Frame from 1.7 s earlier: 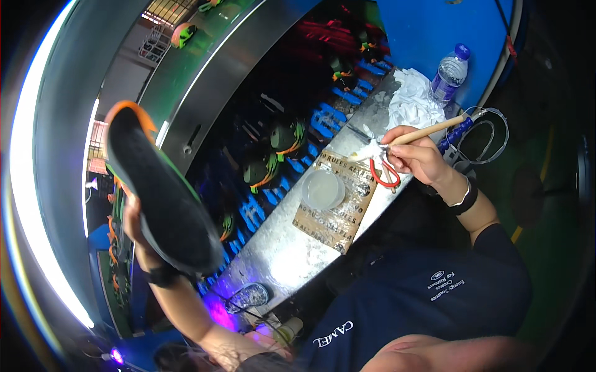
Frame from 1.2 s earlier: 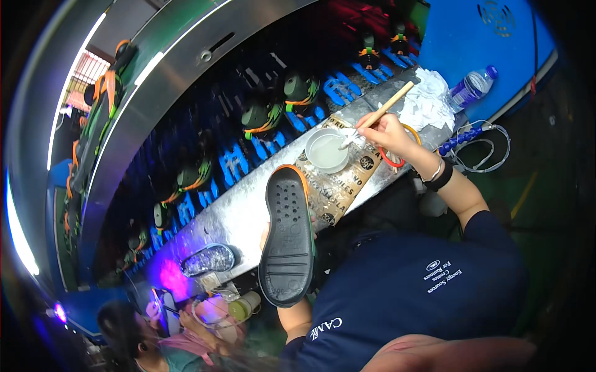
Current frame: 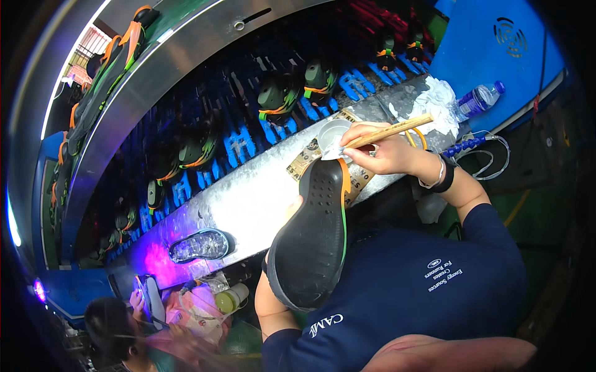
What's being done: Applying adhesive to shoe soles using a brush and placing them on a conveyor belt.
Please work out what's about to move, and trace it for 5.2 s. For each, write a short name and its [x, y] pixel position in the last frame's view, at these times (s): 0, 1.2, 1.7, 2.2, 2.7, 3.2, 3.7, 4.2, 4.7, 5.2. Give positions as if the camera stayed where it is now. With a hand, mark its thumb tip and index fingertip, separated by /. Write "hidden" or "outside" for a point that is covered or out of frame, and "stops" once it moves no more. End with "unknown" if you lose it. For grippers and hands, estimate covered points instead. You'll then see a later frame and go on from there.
wooden brush with white cloth tip: [384, 133] [389, 136] [389, 151] [406, 181] [479, 136] [486, 141] [478, 137] [472, 134] [368, 113] [367, 111]
black sole with orange-green trim: [312, 234] [323, 223] [321, 209] [316, 197] [215, 102] outside stops
black sole with orange-green trim: hidden hidden hidden hidden [108, 39] [108, 39] [108, 66] [64, 87] [301, 232] [254, 200]
left hand: [293, 201]/[316, 190] [307, 189]/[311, 167] [309, 178]/[307, 156] [303, 163]/[297, 143] [202, 145]/[144, 98] outside [98, 89]/[85, 116] unknown
right hand: [350, 154]/[345, 147] [359, 161]/[356, 156] [354, 177]/[352, 173] [368, 213]/[364, 206] [453, 141]/[451, 138] [467, 141]/[464, 139] [460, 137]/[457, 138] [451, 133]/[449, 133] [349, 130]/[350, 130] [350, 131]/[351, 132]

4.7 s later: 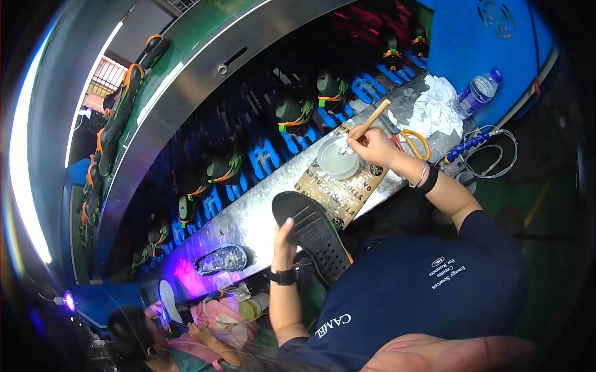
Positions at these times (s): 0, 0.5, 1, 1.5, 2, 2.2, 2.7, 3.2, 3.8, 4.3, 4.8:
wooden brush with white cloth tip: [367, 124] [366, 122] [388, 141] [387, 158] [394, 160] [397, 155] [385, 165] [382, 128] [406, 160] [535, 178] [508, 146]
black sole with orange-green trim: [312, 237] [269, 212] [254, 159] [248, 162] [246, 168] [264, 168] [286, 168] [300, 176] [316, 175] outside outside
left hand: [290, 221]/[297, 210] [267, 231]/[267, 205] [284, 198]/[262, 167] [291, 202]/[276, 182] [292, 208]/[277, 191] [295, 205]/[277, 180] [304, 200]/[292, 175] [314, 211]/[304, 181] [326, 204]/[313, 171] outside [109, 111]/[94, 131]
right hand: [350, 142]/[352, 142] [351, 143]/[353, 143] [358, 181]/[351, 177] [355, 187]/[351, 182] [362, 190]/[356, 185] [363, 182]/[357, 177] [353, 192]/[347, 187] [342, 155]/[336, 151] [366, 173]/[366, 169] [516, 164]/[517, 155] [494, 138]/[492, 131]

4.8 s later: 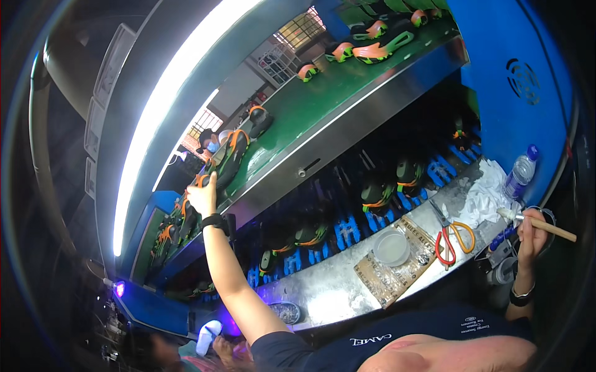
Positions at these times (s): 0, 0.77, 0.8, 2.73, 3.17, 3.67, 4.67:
wooden brush with white cloth tip: [540, 225] [524, 225] [524, 225] [414, 223] [418, 261] [410, 256] [415, 255]
black sole with orange-green trim: [230, 160] [222, 166] [221, 169] [344, 280] [330, 248] [335, 250] [328, 247]
left hand: [217, 173]/[201, 183] [212, 183]/[205, 184] [205, 184]/[197, 185] [343, 298]/[339, 274] [341, 285]/[329, 256] [343, 289]/[331, 257] [343, 289]/[331, 265]
right hand: [527, 220]/[526, 213] [507, 223]/[507, 218] [506, 222]/[506, 218] [401, 239]/[403, 237] [392, 281]/[386, 278] stops

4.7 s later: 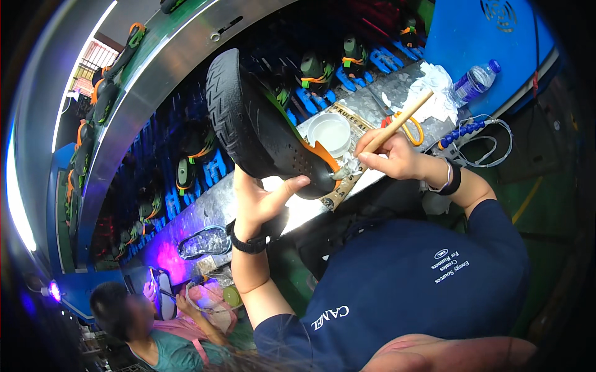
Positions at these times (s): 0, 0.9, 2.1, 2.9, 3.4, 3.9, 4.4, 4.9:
wooden brush with white cloth tip: [391, 128] [388, 134] [422, 123] [502, 132] [492, 127] [496, 129] [452, 114] [358, 105]
black sole with orange-green trim: [265, 128] [286, 133] [314, 139] outside outside outside outside hidden
black sole with orange-green trim: outside outside outside outside outside outside [127, 32] [266, 237]
left hand: [305, 178]/[282, 144] [308, 171]/[283, 128] [325, 168]/[304, 127] [156, 10]/[149, 23] [155, 5]/[155, 8] outside [98, 35]/[123, 14] [236, 222]/[267, 202]
right hand: [362, 160]/[358, 155] [349, 158]/[344, 151] [381, 136]/[379, 132] [485, 123]/[484, 117] [478, 117]/[476, 113] [462, 116]/[461, 111] [424, 118]/[422, 111] [338, 124]/[339, 122]

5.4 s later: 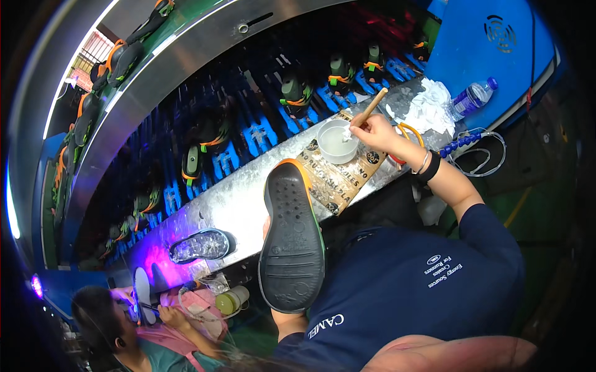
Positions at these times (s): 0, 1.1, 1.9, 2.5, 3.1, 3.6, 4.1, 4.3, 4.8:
wooden brush with white cloth tip: [367, 112] [375, 131] [387, 132] [391, 163] [417, 164] [492, 139] [487, 134] [485, 131] [473, 129]
black sole with orange-green trim: [292, 236] [313, 235] [323, 229] [316, 215] [309, 199] outside outside stops
black sole with orange-green trim: hidden hidden hidden hidden hidden hidden [137, 12] [127, 42] [78, 70]
left hand: [263, 216]/[295, 204] [293, 198]/[317, 191] [301, 199]/[314, 181] [299, 187]/[302, 160] [298, 177]/[294, 144] outside [176, 15]/[145, 25] [151, 46]/[105, 83] [59, 64]/[37, 108]
right hand: [353, 129]/[354, 130] [347, 155]/[343, 149] [354, 164]/[350, 159] [358, 192]/[353, 187] [385, 201]/[379, 196] [473, 140]/[469, 136] [471, 134]/[466, 133] [468, 133]/[462, 131] [460, 131]/[455, 130]

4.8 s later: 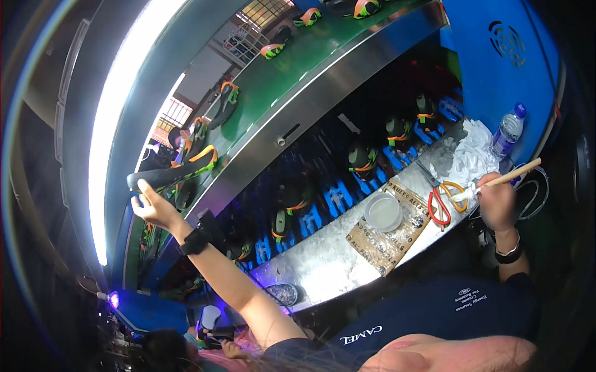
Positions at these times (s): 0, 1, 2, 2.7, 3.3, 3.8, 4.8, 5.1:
wooden brush with white cloth tip: [498, 180] [419, 180] [406, 207] [420, 220] [419, 213] [418, 223] [424, 189] [485, 192]
black sole with orange-green trim: [174, 171] [345, 273] [320, 221] [314, 227] [330, 224] [338, 226] [362, 234] [375, 215]
left hand: [157, 170]/[142, 191] [332, 282]/[343, 266] [342, 250]/[328, 228] [349, 255]/[334, 238] [350, 252]/[332, 225] [351, 248]/[338, 219] [368, 255]/[364, 223] [359, 212]/[363, 194]
right hand: [484, 187]/[480, 186] [407, 190]/[404, 192] [387, 231]/[387, 228] [394, 243]/[391, 239] [396, 235]/[392, 232] [397, 244]/[392, 239] [396, 204]/[393, 202] [459, 201]/[458, 197]

